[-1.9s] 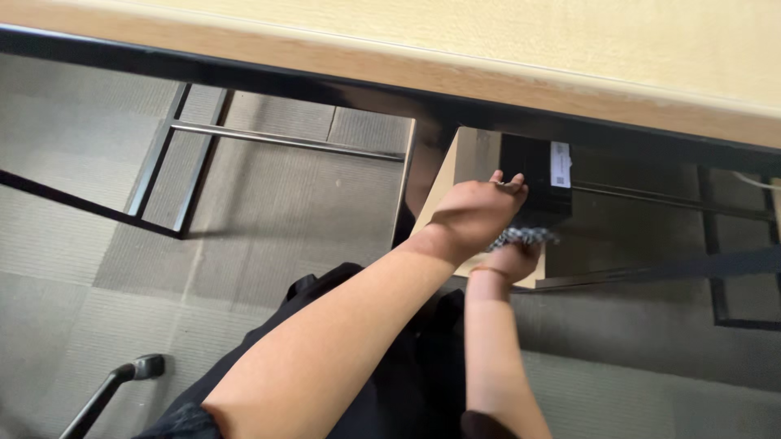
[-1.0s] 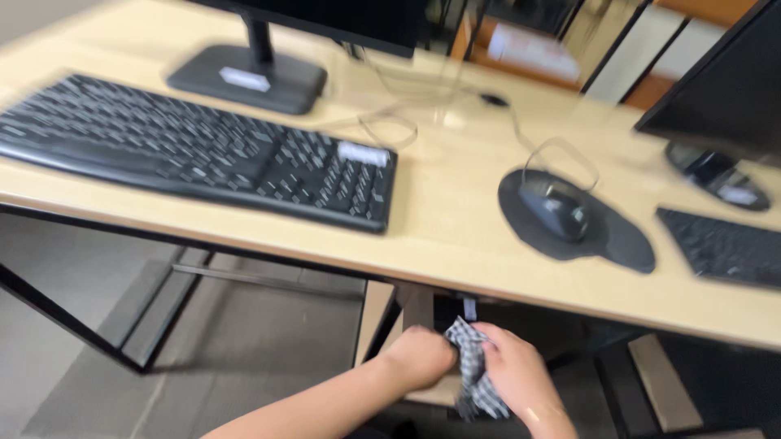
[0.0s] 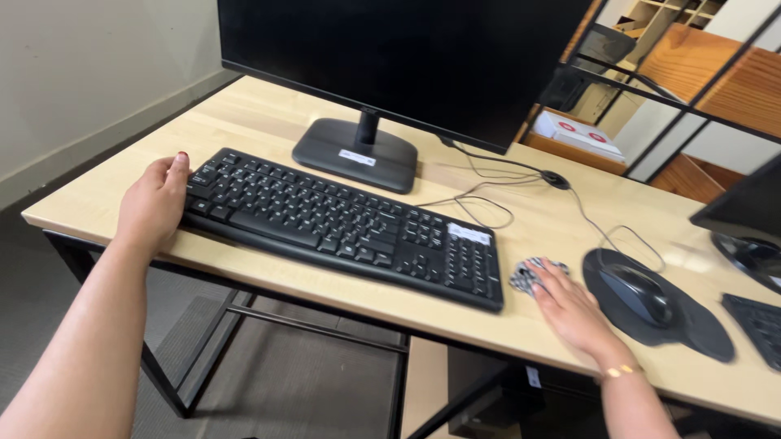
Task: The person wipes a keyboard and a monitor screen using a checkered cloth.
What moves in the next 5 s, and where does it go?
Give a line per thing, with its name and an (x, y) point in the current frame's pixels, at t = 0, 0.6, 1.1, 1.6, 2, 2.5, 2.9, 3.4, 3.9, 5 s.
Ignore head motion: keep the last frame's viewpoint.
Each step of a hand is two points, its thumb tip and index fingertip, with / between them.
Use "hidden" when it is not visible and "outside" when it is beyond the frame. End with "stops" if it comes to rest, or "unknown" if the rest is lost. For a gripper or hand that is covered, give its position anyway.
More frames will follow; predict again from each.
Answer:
black-and-white checkered cloth: (537, 274) (530, 285) (516, 260) (514, 251) (519, 242) (522, 265) (476, 262) (367, 233) (294, 222) (243, 196)
black keyboard with white sticker: (342, 227) (331, 230) (339, 240) (339, 239) (346, 243) (344, 234) (337, 229) (348, 244) stops
left hand: (183, 162)/(176, 166) (172, 190)/(153, 200) (188, 185)/(180, 185) (197, 183)/(190, 185) (197, 159)/(203, 173) (171, 151)/(192, 174) (180, 160)/(194, 184) (200, 183)/(202, 183) stops
right hand: (534, 289)/(529, 265) (531, 297)/(523, 273) (508, 274)/(502, 257) (505, 261)/(502, 246) (512, 256)/(511, 241) (534, 268)/(534, 266) (464, 263)/(462, 241) (335, 250)/(324, 232) (261, 227)/(249, 205) (208, 204)/(203, 189)

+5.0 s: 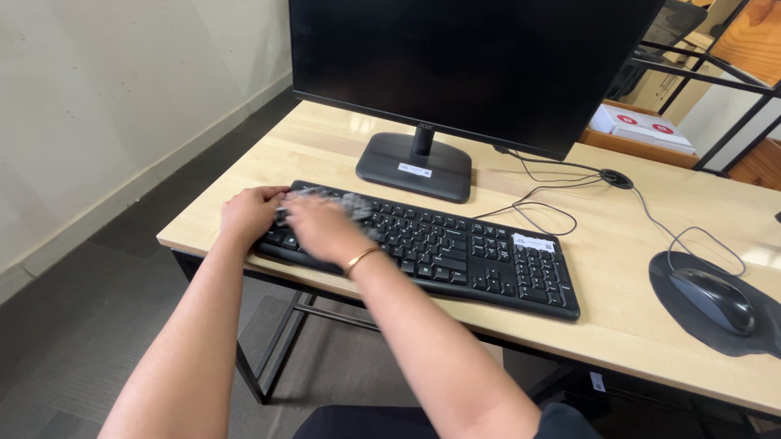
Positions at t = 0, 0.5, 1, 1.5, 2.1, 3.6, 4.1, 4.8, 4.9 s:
black-and-white checkered cloth: (323, 205) (491, 237) (385, 229) (378, 247) (405, 223) (513, 240) (375, 244) (508, 265) (516, 266)
right hand: (296, 214)/(289, 200) (491, 249)/(492, 254) (353, 242)/(346, 222) (358, 262)/(347, 238) (389, 229)/(387, 208) (503, 231)/(507, 216) (369, 250)/(345, 220) (489, 267)/(485, 267) (468, 265)/(464, 238)

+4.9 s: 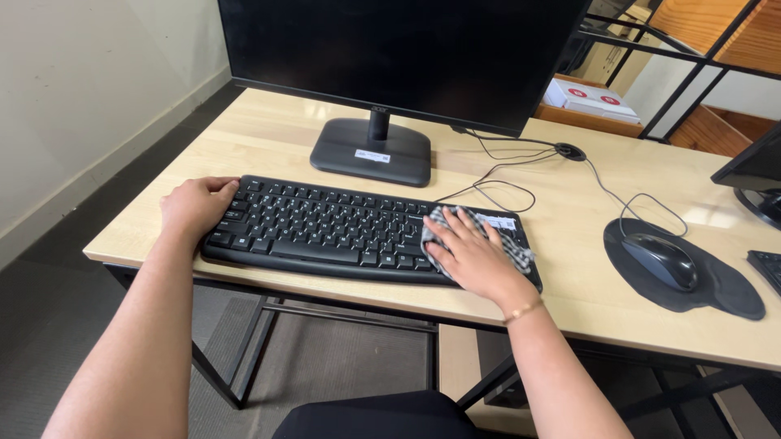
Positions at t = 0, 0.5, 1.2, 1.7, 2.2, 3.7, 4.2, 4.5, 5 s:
black-and-white checkered cloth: (476, 243) (480, 253) (472, 222) (497, 247) (521, 249) (641, 245) (410, 249) (482, 248) (321, 237)
black keyboard with white sticker: (367, 230) (371, 236) (371, 232) (369, 234) (371, 233) (349, 238) (359, 237) (359, 233) (369, 239)
black mouse pad with wrist rest: (682, 271) (682, 271) (682, 271) (682, 271) (682, 271) (640, 265) (633, 267) stops
right hand: (429, 246)/(424, 219) (435, 253)/(437, 229) (426, 213)/(432, 194) (456, 234)/(464, 220) (487, 231)/(496, 221) (597, 253)/(586, 255) (351, 269)/(337, 232) (454, 279)/(431, 255) (269, 281)/(260, 234)

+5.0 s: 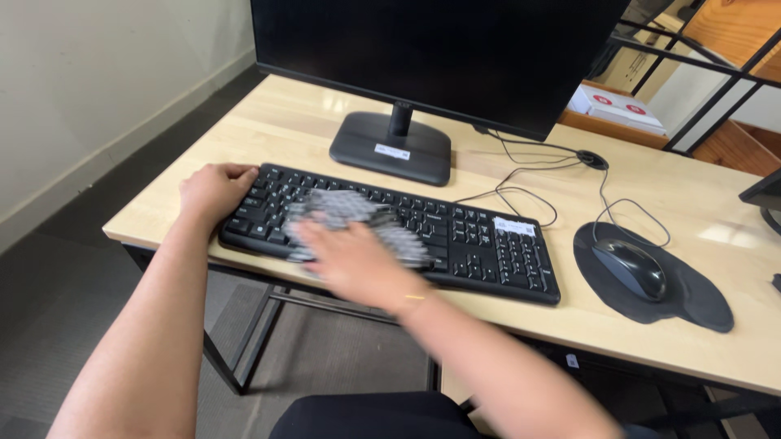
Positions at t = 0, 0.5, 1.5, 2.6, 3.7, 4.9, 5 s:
black-and-white checkered cloth: (351, 227) (383, 232) (360, 197) (554, 217) (450, 220) (585, 259) (590, 298)
black keyboard with white sticker: (390, 232) (390, 231) (385, 233) (386, 266) (417, 262) (404, 266) (403, 270)
left hand: (255, 172)/(250, 173) (249, 173)/(250, 174) (249, 175)/(245, 177) (247, 205)/(247, 201) (286, 195)/(290, 209) (287, 183)/(294, 205) (289, 183)/(295, 212)
right hand: (300, 267)/(293, 220) (348, 260)/(331, 224) (338, 223)/(343, 214) (581, 217)/(564, 210) (482, 256)/(471, 217) (559, 287)/(565, 265) (579, 312)/(580, 304)

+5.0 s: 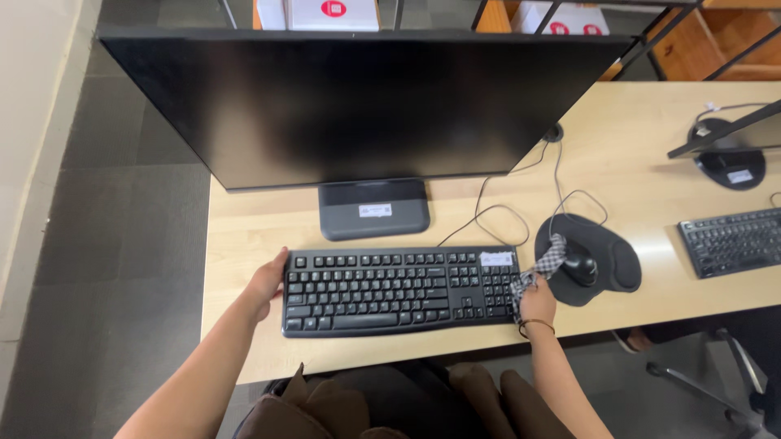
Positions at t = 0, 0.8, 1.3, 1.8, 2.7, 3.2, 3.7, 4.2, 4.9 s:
black-and-white checkered cloth: (539, 268) (535, 273) (531, 264) (374, 208) (359, 257) (516, 223) (547, 257) (541, 263) (570, 257)
black keyboard with white sticker: (402, 290) (413, 276) (412, 274) (418, 272) (417, 263) (411, 264) (410, 268) (409, 269) (417, 267)
left hand: (285, 250)/(297, 264) (274, 249)/(278, 257) (280, 253)/(278, 261) (281, 263)/(294, 266) (285, 265)/(298, 268) (285, 256)/(300, 259) stops
right hand: (532, 284)/(532, 271) (563, 259)/(554, 260) (556, 246)/(551, 249) (372, 276)/(361, 260) (317, 275)/(332, 267) (554, 227)/(557, 210) (498, 238)/(501, 240) (494, 246)/(493, 245) (536, 237)/(532, 240)

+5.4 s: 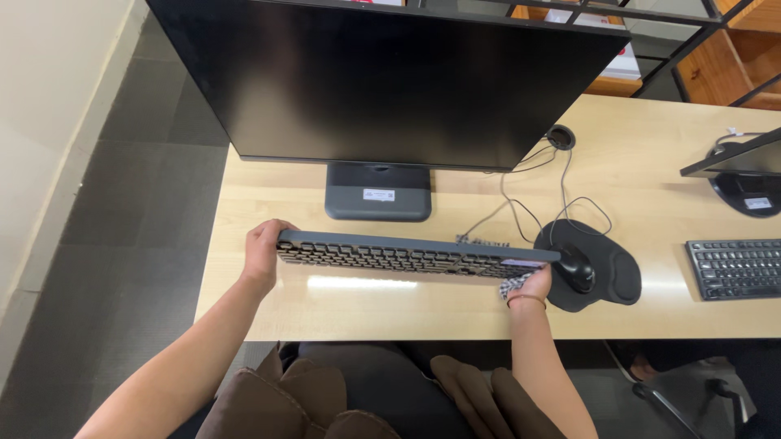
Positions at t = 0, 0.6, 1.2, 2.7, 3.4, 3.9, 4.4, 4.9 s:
black-and-white checkered cloth: (510, 278) (505, 279) (531, 315) (498, 313) (503, 330) (462, 305) (434, 311) (582, 302)
black keyboard with white sticker: (412, 254) (412, 254) (393, 282) (385, 278) (392, 290) stops
left hand: (280, 225)/(295, 233) (276, 223)/(293, 232) (278, 234)/(279, 231) (267, 252)/(286, 257) (300, 266)/(270, 271) (296, 248)/(278, 238) (301, 254)/(290, 236) (299, 257)/(295, 243)
right hand: (550, 254)/(535, 249) (548, 260)/(532, 251) (527, 275)/(515, 284) (523, 265)/(516, 280) (516, 291)/(522, 307) (504, 231)/(499, 240) (440, 325)/(446, 293) (584, 282)/(584, 265)

